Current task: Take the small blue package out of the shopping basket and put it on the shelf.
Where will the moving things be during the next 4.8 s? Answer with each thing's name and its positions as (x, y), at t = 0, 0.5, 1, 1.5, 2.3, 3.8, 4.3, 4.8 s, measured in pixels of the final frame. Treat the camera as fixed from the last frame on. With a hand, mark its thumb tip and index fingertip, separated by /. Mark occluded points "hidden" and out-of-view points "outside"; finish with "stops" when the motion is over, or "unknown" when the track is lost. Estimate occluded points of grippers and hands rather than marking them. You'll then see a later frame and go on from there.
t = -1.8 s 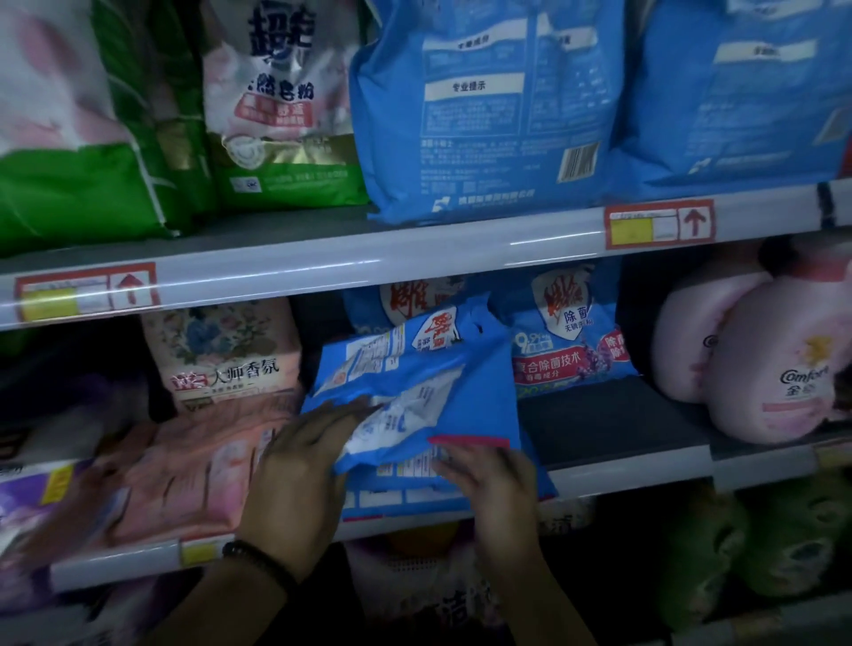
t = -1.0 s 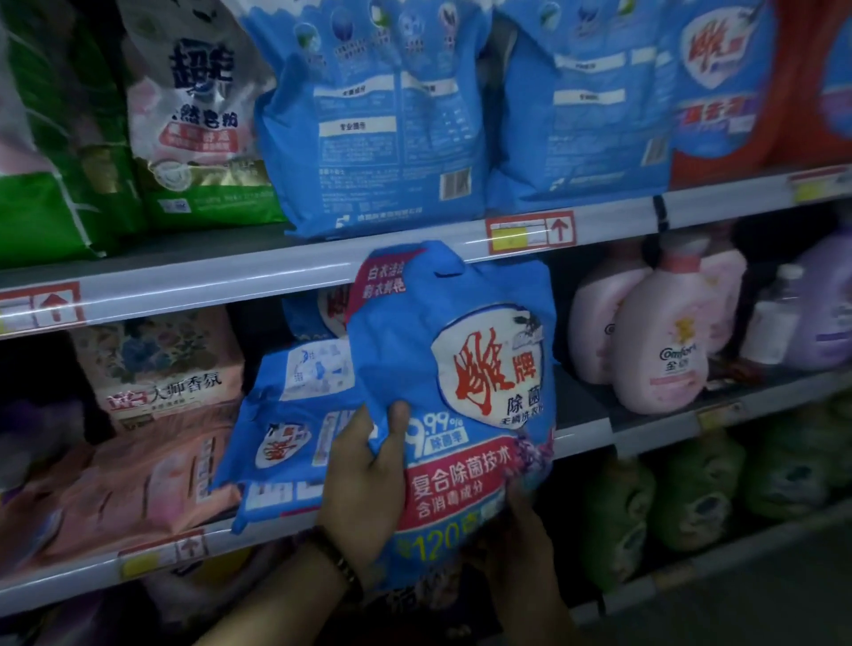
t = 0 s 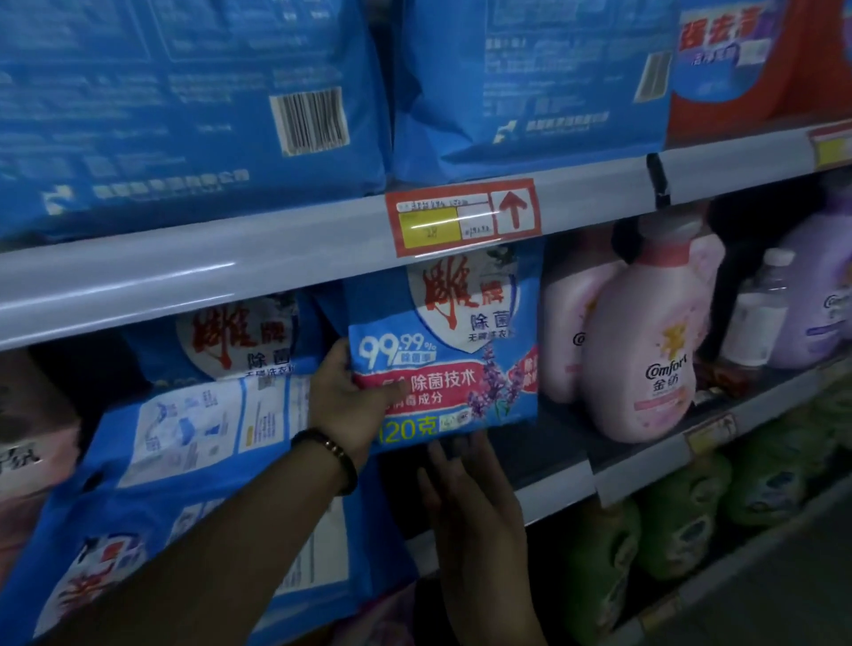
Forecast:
small blue detergent bag: (193, 486) (193, 486) (193, 486) (211, 494) (148, 516) outside stops
small blue detergent bag: outside outside outside outside outside (117, 606) (69, 571) (18, 533)
left hand: (408, 392)/(382, 350) (394, 420)/(366, 374) (305, 483)/(312, 458) outside (116, 570)/(206, 557) outside/(131, 637) (160, 642)/(154, 523) (40, 543)/(63, 527)
right hand: (433, 484)/(458, 425) (419, 456)/(427, 413) (355, 491)/(374, 480) (223, 638)/(264, 479) (151, 585)/(152, 546) (291, 579)/(304, 569) (202, 543)/(174, 532) outside/(51, 537)

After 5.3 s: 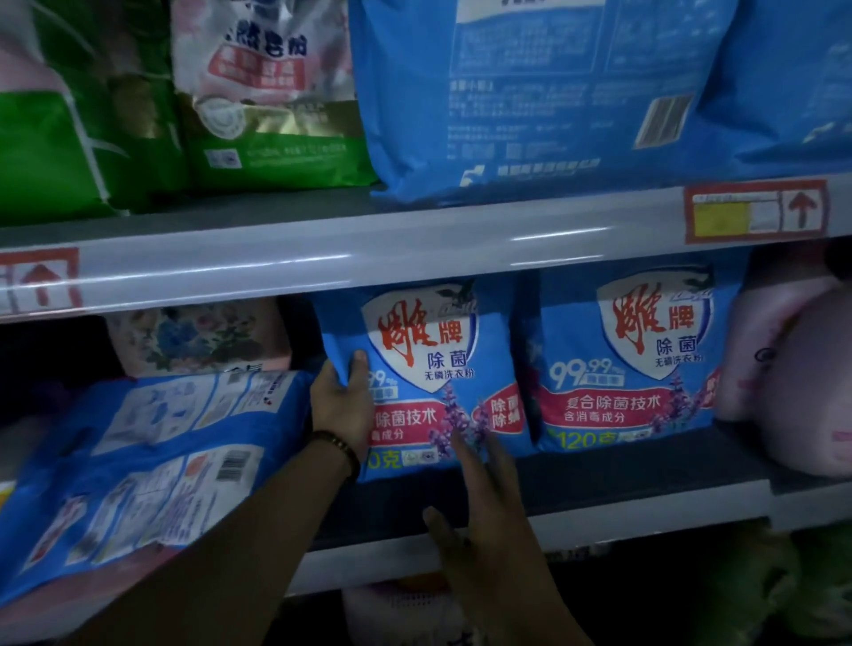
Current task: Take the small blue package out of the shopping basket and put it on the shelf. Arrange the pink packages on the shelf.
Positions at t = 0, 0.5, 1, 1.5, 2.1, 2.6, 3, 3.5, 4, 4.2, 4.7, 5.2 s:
small blue detergent bag: (153, 473) (153, 473) (153, 473) (153, 473) (152, 471) (227, 427) (373, 422) (417, 421) (421, 374) (419, 372) (424, 378) (424, 378)
small blue detergent bag: (426, 376) (428, 365) (423, 355) (406, 366) (406, 366) (406, 366) hidden hidden hidden hidden hidden hidden
pink floral detergent bag: (93, 586) (93, 586) (93, 586) (93, 586) (93, 586) (93, 586) (93, 586) (93, 586) (93, 586) (93, 586) (93, 586) (152, 506)
left hand: (358, 352)/(369, 352) (411, 459)/(368, 416) (403, 437)/(358, 410) (236, 521)/(237, 519) (148, 508)/(160, 510) (293, 481)/(273, 488) (315, 489)/(280, 451) (366, 514)/(349, 461) (390, 453)/(356, 412) (391, 455)/(357, 410) (217, 589)/(223, 566) (95, 606)/(102, 609)
right hand: (420, 502)/(454, 423) (422, 511)/(453, 472) (421, 471)/(448, 420) (253, 528)/(273, 470) (237, 566)/(231, 488) (289, 517)/(335, 452) (445, 505)/(454, 453) (501, 488)/(499, 456) (461, 473)/(510, 415) (437, 488)/(491, 425) (235, 596)/(254, 527) (147, 612)/(189, 522)

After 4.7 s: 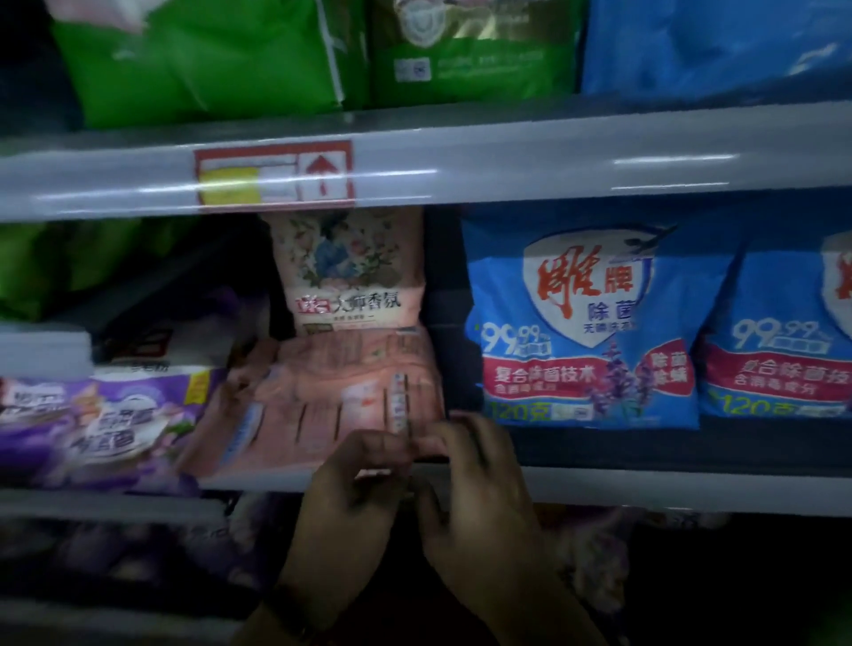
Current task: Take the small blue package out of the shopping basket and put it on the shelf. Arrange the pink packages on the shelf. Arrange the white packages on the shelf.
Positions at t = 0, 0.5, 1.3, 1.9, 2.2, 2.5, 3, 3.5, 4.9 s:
pink floral detergent bag: (326, 402) (317, 403) (256, 344) (309, 334) (313, 332) (328, 313) (343, 291) (322, 295) (306, 311)
white and green soap powder bag: (200, 53) (200, 53) (200, 53) (200, 53) (200, 53) (200, 53) (200, 53) (200, 53) outside
left hand: (396, 478)/(403, 459) (294, 472)/(295, 476) (273, 429)/(273, 388) (260, 426)/(237, 373) (253, 427)/(248, 375) (283, 387)/(267, 339) (302, 349)/(281, 321) (285, 387)/(276, 364) (204, 206)/(166, 130)
right hand: (421, 485)/(430, 431) (330, 485)/(355, 420) (353, 405)/(333, 380) (363, 335)/(349, 338) (348, 447)/(361, 392) (370, 384)/(381, 347) (381, 347)/(401, 326) (364, 372)/(381, 354) outside

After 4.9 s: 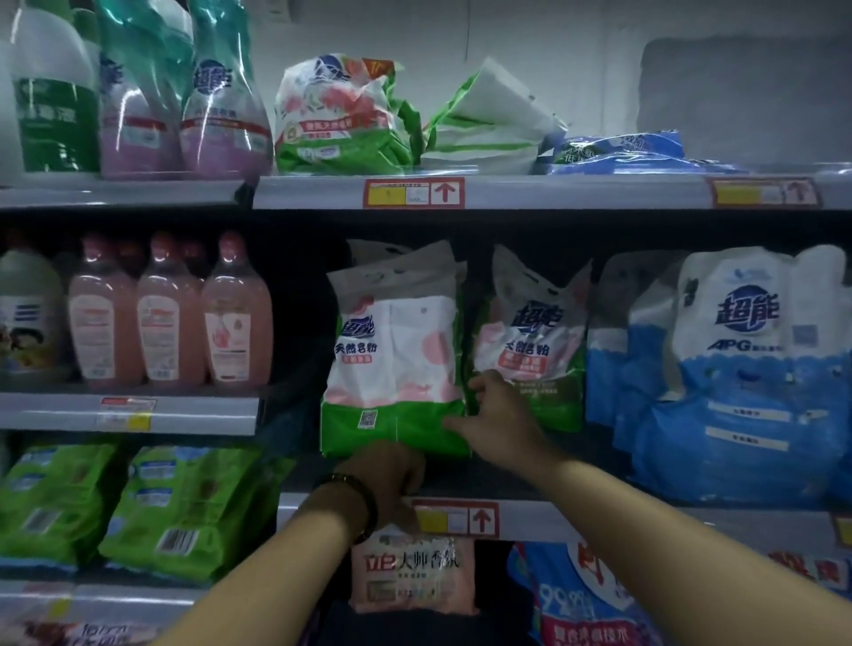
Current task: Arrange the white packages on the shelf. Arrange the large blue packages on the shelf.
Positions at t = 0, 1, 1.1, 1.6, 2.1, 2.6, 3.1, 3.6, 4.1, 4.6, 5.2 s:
white and green soap powder bag: (395, 357) (456, 345) (463, 340) (417, 350) (401, 357) (406, 351) (412, 348) (415, 346) (445, 348) stops
left hand: (409, 528)/(403, 492) (408, 409)/(386, 399) (436, 385)/(409, 369) (406, 337)/(398, 356) (345, 335)/(368, 362) (418, 444)/(351, 381) (393, 425)/(366, 347) (391, 426)/(374, 367) (680, 457)/(684, 427) outside/(843, 418) (818, 477)/(807, 426)
right hand: (442, 417)/(466, 389) (445, 409)/(480, 377) (449, 403)/(485, 371) (414, 448)/(393, 425) (433, 414)/(465, 345) (420, 400)/(443, 375) (450, 420)/(452, 352) (459, 427)/(462, 388) (716, 428)/(710, 414) outside outside

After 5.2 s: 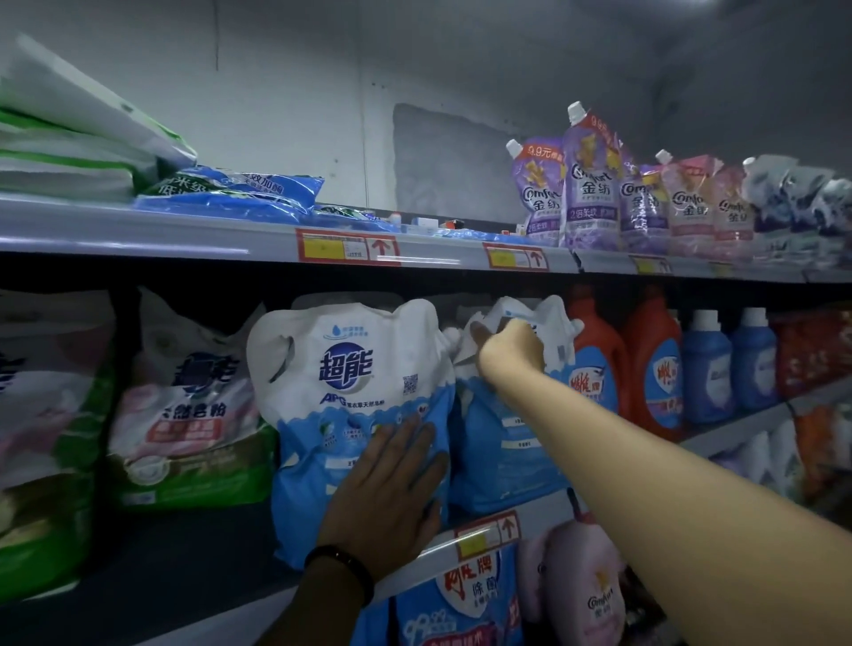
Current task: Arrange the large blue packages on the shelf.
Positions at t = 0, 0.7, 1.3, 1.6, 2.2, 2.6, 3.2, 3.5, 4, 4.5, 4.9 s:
large blue and white spouted pouch: (513, 406) (564, 410) (651, 460) (635, 461) (544, 390) (520, 383) (505, 398) (509, 398) (511, 404) stops
large blue and white spouted pouch: (357, 433) (357, 433) (357, 433) (357, 433) (357, 433) (357, 433) (357, 433) (357, 433) (292, 440) (151, 441) (134, 445)
large blue and white spouted pouch: hidden hidden hidden hidden hidden hidden hidden hidden (381, 401) (381, 401) (345, 405)
left hand: (433, 506)/(430, 457) (437, 512)/(434, 459) (635, 516)/(581, 469) (630, 511)/(585, 469) (558, 400)/(528, 382) (525, 393)/(499, 377) (498, 382)/(457, 385) (498, 436)/(453, 392) (415, 481)/(405, 461) (248, 585)/(242, 552) (259, 576)/(254, 554)
right hand: (491, 331)/(499, 336) (602, 226)/(603, 266) (741, 177)/(699, 220) (743, 219)/(704, 266) (604, 450)/(617, 399) (557, 427)/(562, 385) (505, 431)/(560, 382) (488, 436)/(538, 393) (500, 445)/(543, 390) (423, 479)/(428, 469) (310, 459)/(295, 414)

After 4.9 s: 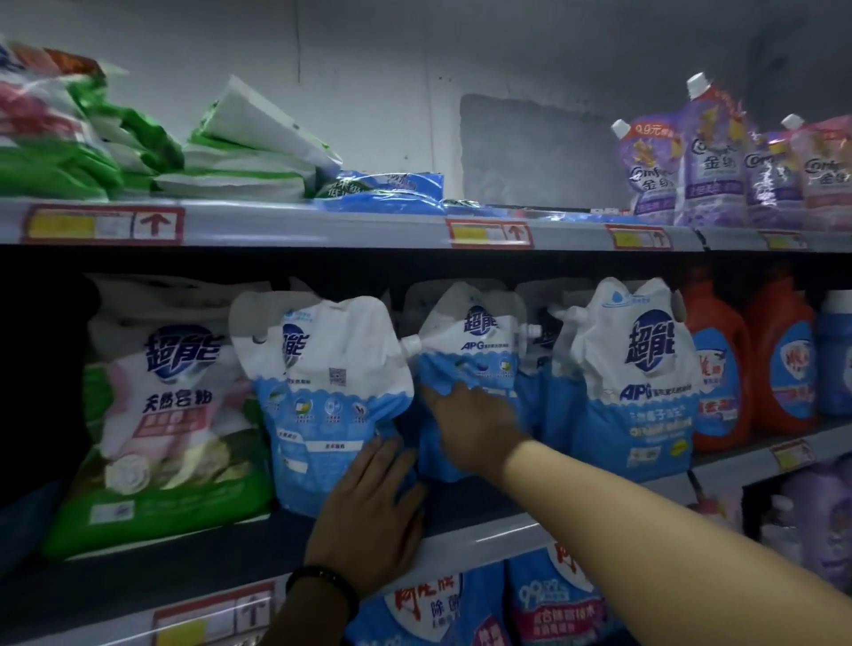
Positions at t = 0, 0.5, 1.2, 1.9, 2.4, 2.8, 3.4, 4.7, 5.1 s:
large blue and white spouted pouch: (326, 402) (327, 402) (330, 408) (332, 408) (331, 406) (332, 406) (296, 401) (439, 431) (505, 393)
large blue and white spouted pouch: (473, 380) (476, 383) (466, 398) (466, 387) (467, 386) (467, 384) (468, 386) (468, 386) hidden
left hand: (414, 521)/(404, 504) (415, 523)/(406, 509) (415, 518)/(409, 504) (413, 519)/(407, 504) (412, 519)/(406, 506) (411, 520)/(407, 505) (430, 488)/(342, 443) (409, 490)/(380, 450) (462, 429)/(443, 406)
right hand: (447, 426)/(429, 387) (436, 394)/(435, 382) (512, 421)/(508, 415) (524, 448)/(520, 389) (430, 471)/(457, 420) (435, 435)/(445, 449) (367, 343)/(387, 383) (463, 444)/(485, 378) (516, 422)/(541, 369)

